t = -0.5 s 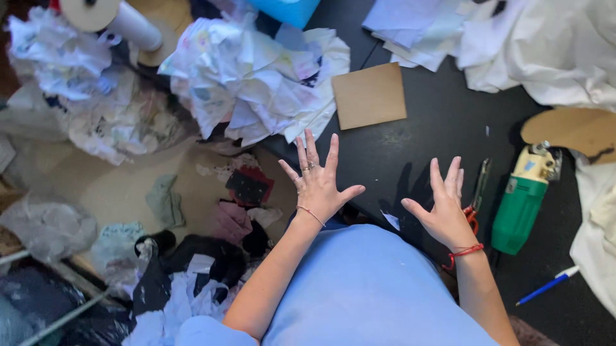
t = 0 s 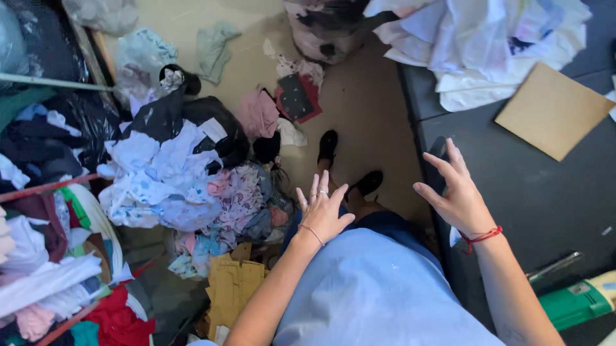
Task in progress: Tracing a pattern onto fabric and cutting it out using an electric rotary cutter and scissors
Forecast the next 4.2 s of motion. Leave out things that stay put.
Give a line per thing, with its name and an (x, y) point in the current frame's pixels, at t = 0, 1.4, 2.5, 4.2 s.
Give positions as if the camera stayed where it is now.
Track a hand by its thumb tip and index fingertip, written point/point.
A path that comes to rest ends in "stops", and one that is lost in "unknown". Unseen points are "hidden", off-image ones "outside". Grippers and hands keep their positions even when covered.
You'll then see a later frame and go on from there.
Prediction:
pink fabric piece: (258, 113) (262, 108) (260, 133) (485, 146)
left hand: (353, 217)/(346, 185) (306, 160)/(304, 153) (245, 151)/(254, 145) (406, 152)/(417, 152)
right hand: (414, 187)/(423, 154) (270, 128)/(272, 130) (244, 149)/(239, 144) (543, 261)/(551, 260)

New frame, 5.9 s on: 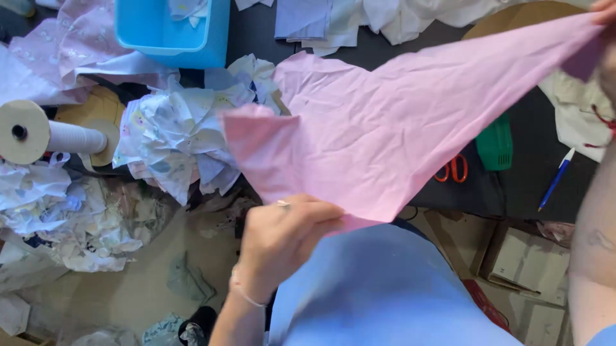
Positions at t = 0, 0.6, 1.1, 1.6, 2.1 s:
pink fabric piece: (371, 130) (375, 127) (385, 135) (384, 136) (382, 152)
left hand: (340, 221)/(337, 213) (309, 192)/(297, 180) (312, 184)/(308, 183) (320, 205)/(310, 199) (296, 235)/(285, 236)
right hand: (609, 7)/(600, 10) (415, 204)/(412, 205) (407, 213)/(406, 212) (402, 215)/(411, 200) (403, 224)/(401, 223)

